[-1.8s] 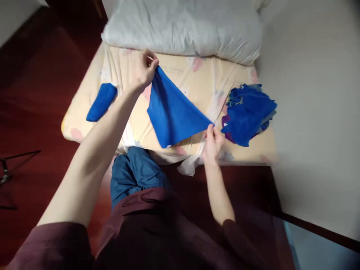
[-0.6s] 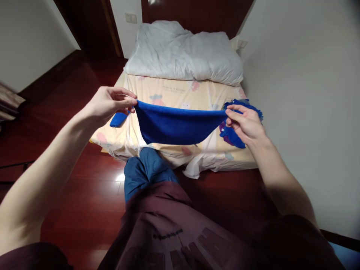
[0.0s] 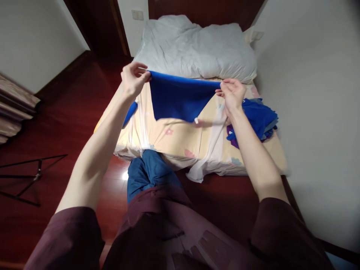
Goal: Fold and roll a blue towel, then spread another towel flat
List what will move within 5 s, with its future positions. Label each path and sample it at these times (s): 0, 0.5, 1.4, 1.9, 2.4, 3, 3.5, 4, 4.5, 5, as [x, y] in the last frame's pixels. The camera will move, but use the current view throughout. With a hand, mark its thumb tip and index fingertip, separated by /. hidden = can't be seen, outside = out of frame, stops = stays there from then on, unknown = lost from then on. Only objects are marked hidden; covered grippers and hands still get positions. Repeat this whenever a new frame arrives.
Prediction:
small square blue towel: [180, 97] [172, 128] [172, 131] [172, 134] [171, 136] [172, 135] [172, 135] [172, 135] [174, 129] [173, 128]
left hand: [154, 73]/[148, 72] [154, 139]/[151, 138] [154, 144]/[150, 146] [154, 141]/[151, 144] [159, 115]/[157, 117] [158, 111]/[157, 112] [160, 114]/[158, 113] [161, 115]/[161, 113] [162, 110]/[161, 106] [176, 117]/[174, 113]
right hand: [219, 80]/[222, 83] [189, 141]/[192, 143] [189, 149]/[191, 148] [188, 146]/[190, 145] [189, 121]/[190, 122] [190, 114]/[190, 117] [187, 115]/[189, 116] unknown

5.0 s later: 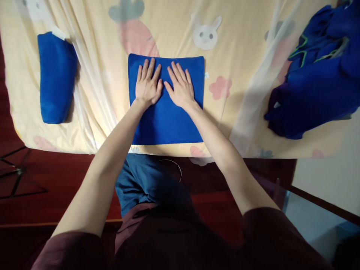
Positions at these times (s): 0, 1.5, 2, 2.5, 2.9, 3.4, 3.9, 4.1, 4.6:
left hand: [169, 83]/[165, 67] [163, 137]/[158, 119] [148, 143]/[137, 126] [145, 161]/[135, 145] [143, 161]/[137, 146] [145, 149]/[144, 138] [131, 148]/[137, 135] [131, 143]/[136, 134] [129, 138]/[131, 136]
right hand: [165, 80]/[165, 65] [172, 132]/[177, 114] [185, 137]/[193, 121] [192, 150]/[194, 137] [196, 147]/[195, 138] [199, 142]/[195, 137] [203, 143]/[197, 135] [205, 141]/[199, 134] [207, 135]/[203, 134]

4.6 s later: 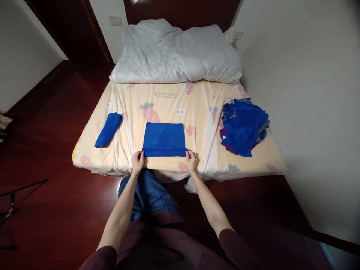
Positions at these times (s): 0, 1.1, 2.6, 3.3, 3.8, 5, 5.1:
left hand: [143, 152]/[143, 153] [145, 154]/[145, 150] [144, 154]/[146, 151] [143, 152]/[143, 152] [143, 152]/[143, 153] [149, 158]/[150, 150] [148, 157]/[149, 150]
right hand: [188, 152]/[186, 153] [187, 153]/[187, 149] [186, 154]/[185, 151] [186, 153]/[186, 151] [187, 153]/[186, 152] [184, 159]/[182, 151] [185, 159]/[183, 151]

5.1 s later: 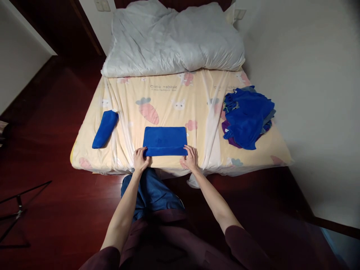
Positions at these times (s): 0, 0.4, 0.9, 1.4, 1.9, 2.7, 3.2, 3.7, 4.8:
small square blue towel: [165, 142] [165, 141] [166, 145] [166, 145] [166, 146] [166, 145] [166, 145] [166, 145] [166, 150]
left hand: [148, 156]/[148, 148] [145, 153]/[146, 148] [142, 150]/[140, 147] [143, 150]/[142, 148] [144, 150]/[142, 148] [144, 150]/[143, 148] [144, 150]/[143, 149] [149, 154]/[149, 148] [142, 150]/[140, 147]

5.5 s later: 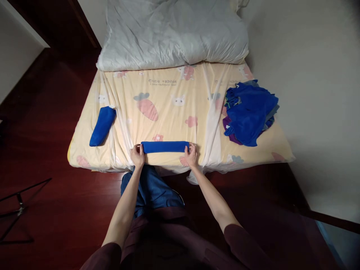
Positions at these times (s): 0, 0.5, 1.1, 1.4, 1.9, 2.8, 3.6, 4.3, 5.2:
small square blue towel: [165, 147] [164, 147] [163, 146] [163, 145] [162, 145] [153, 145] [110, 129] [104, 125] [104, 125]
left hand: [141, 145]/[141, 145] [142, 144]/[141, 146] [149, 153]/[149, 155] [147, 144]/[148, 149] [149, 144]/[143, 146] [134, 155]/[134, 148] [69, 129]/[70, 121] [64, 132]/[31, 121] [168, 201]/[174, 202]
right hand: [186, 147]/[189, 143] [187, 147]/[185, 144] [188, 148]/[185, 145] [188, 148]/[185, 145] [186, 148]/[183, 145] [170, 154]/[162, 147] [114, 151]/[115, 145] [114, 151]/[118, 132] [228, 168]/[228, 164]

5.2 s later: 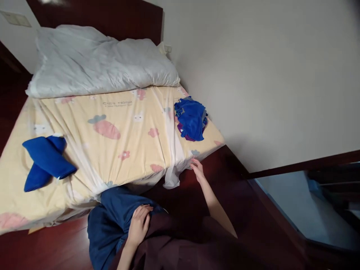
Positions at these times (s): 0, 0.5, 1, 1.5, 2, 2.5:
long blue towel: [191, 118] [191, 118] [192, 117] [160, 137] [138, 168] [137, 171]
left hand: [148, 213]/[155, 211] [152, 208]/[157, 206] [152, 208]/[156, 206] [138, 205]/[128, 198] [107, 249]/[103, 230] [101, 257]/[107, 250]
right hand: [190, 162]/[190, 159] [191, 138]/[194, 135] [198, 134]/[196, 132] [134, 181]/[131, 187] [110, 247]/[101, 255] [130, 220]/[118, 218]

